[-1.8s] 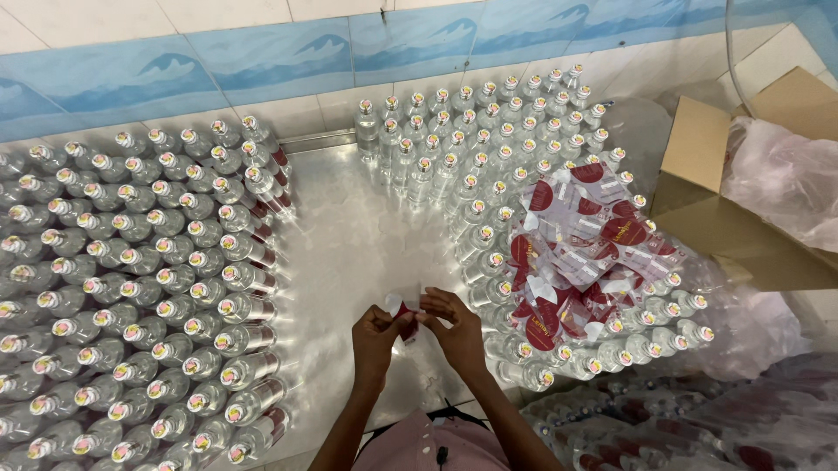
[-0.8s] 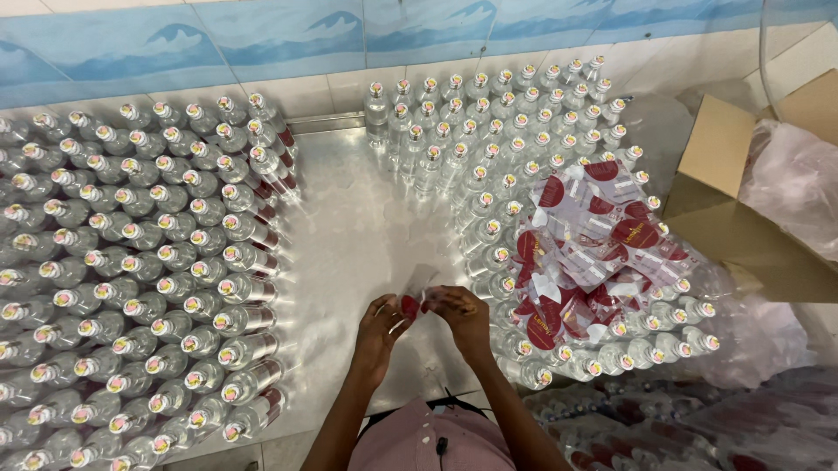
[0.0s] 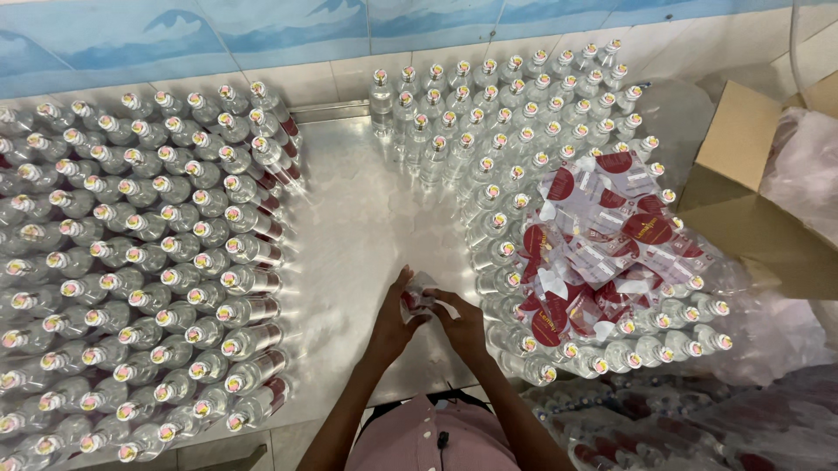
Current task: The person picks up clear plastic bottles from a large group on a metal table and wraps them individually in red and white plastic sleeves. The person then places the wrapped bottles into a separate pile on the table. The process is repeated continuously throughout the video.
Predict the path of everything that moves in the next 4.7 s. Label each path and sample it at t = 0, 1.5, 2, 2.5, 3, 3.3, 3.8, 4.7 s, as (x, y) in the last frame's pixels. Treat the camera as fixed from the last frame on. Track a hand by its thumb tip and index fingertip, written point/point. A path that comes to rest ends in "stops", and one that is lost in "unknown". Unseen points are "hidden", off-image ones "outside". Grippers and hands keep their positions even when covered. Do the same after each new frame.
clear plastic bottle: (419, 301) (415, 304) (415, 305) (321, 223) (285, 189) stops
red and white plastic sleeve: (418, 301) (414, 309) (415, 310) (329, 233) (293, 198) stops
clear plastic bottle: (433, 162) (433, 162) (433, 162) (433, 162) (433, 162) (433, 162) (439, 161) (395, 294)
red and white plastic sleeve: hidden hidden hidden hidden hidden (564, 235) (571, 243) (465, 284)
left hand: (429, 310)/(406, 267) (420, 309)/(414, 283) (421, 305)/(413, 284) (314, 213)/(306, 194) (279, 185)/(262, 168) (404, 222)/(402, 197) (444, 163)/(446, 134) (396, 300)/(398, 281)
right hand: (430, 302)/(429, 288) (403, 317)/(413, 281) (403, 318)/(415, 278) (447, 317)/(459, 279) (568, 237)/(574, 212) (557, 222)/(557, 205) (580, 256)/(579, 252) (494, 289)/(495, 273)

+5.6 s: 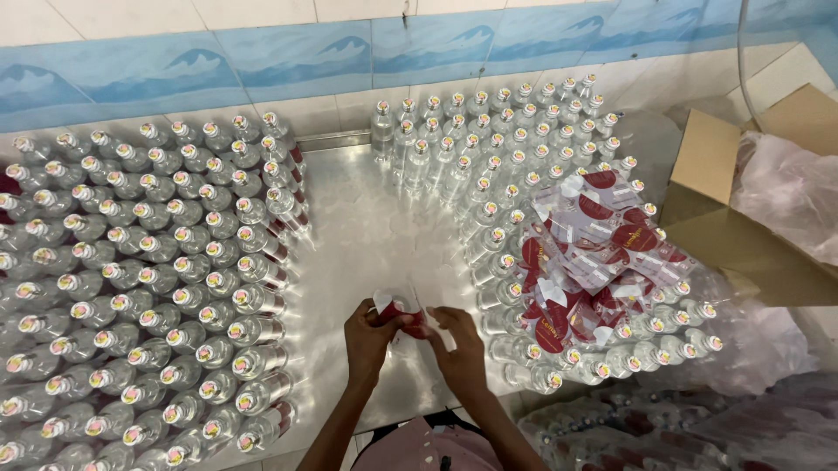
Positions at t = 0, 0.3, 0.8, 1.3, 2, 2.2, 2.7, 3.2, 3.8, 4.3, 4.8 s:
clear plastic bottle: (393, 332) (393, 332) (393, 332) (395, 311) (400, 312) (397, 313) (402, 318) (398, 314) (398, 313) (399, 312) (352, 281)
red and white plastic sleeve: (405, 315) (397, 313) (399, 308) (398, 312) (406, 301) (398, 311) (402, 317) (398, 316) (399, 319) (399, 317) (357, 289)
left hand: (413, 315)/(395, 303) (414, 318)/(396, 321) (370, 310)/(390, 307) (377, 310)/(370, 298) (384, 307)/(377, 297) (379, 308)/(372, 298) (407, 332)/(393, 283) (402, 326)/(384, 284) (404, 318)/(392, 291) (404, 314)/(398, 295) (354, 280)/(342, 260)
right hand: (425, 327)/(431, 308) (410, 332)/(417, 303) (417, 317)/(417, 303) (418, 316)/(412, 302) (427, 303)/(417, 289) (424, 312)/(410, 296) (418, 316)/(405, 294) (414, 319)/(408, 292) (391, 327)/(398, 292) (390, 327)/(396, 293) (420, 324)/(432, 288)

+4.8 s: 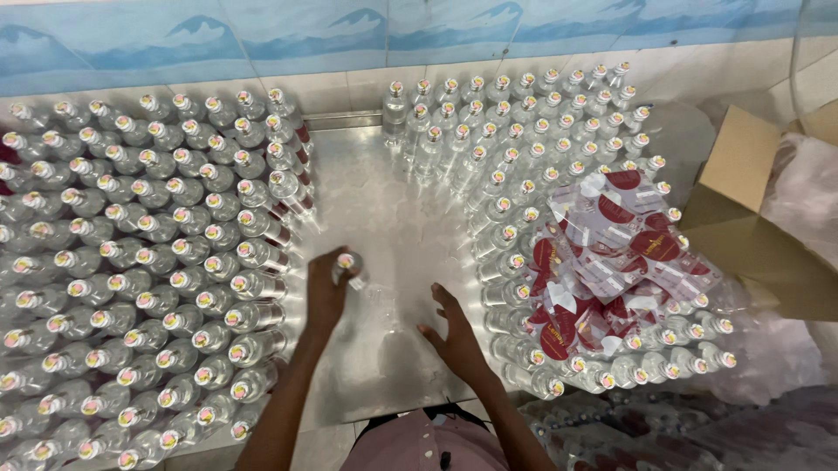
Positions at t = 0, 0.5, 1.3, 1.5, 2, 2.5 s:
clear plastic bottle: (352, 271) (295, 221) stops
red and white plastic sleeve: (357, 280) (306, 227) stops
clear plastic bottle: (395, 111) (395, 111) (394, 113) (395, 140) (423, 298) (429, 317)
red and white plastic sleeve: hidden hidden (584, 231) (593, 228) (576, 240) (462, 280)
left hand: (355, 271)/(343, 248) (289, 222)/(274, 204) (392, 107)/(397, 98) (390, 135)/(387, 124) (410, 306)/(423, 278) (436, 314)/(440, 295)
right hand: (419, 323)/(434, 286) (566, 274)/(570, 249) (574, 249)/(589, 226) (573, 247)/(586, 227) (590, 237)/(588, 230) (481, 297)/(480, 279)

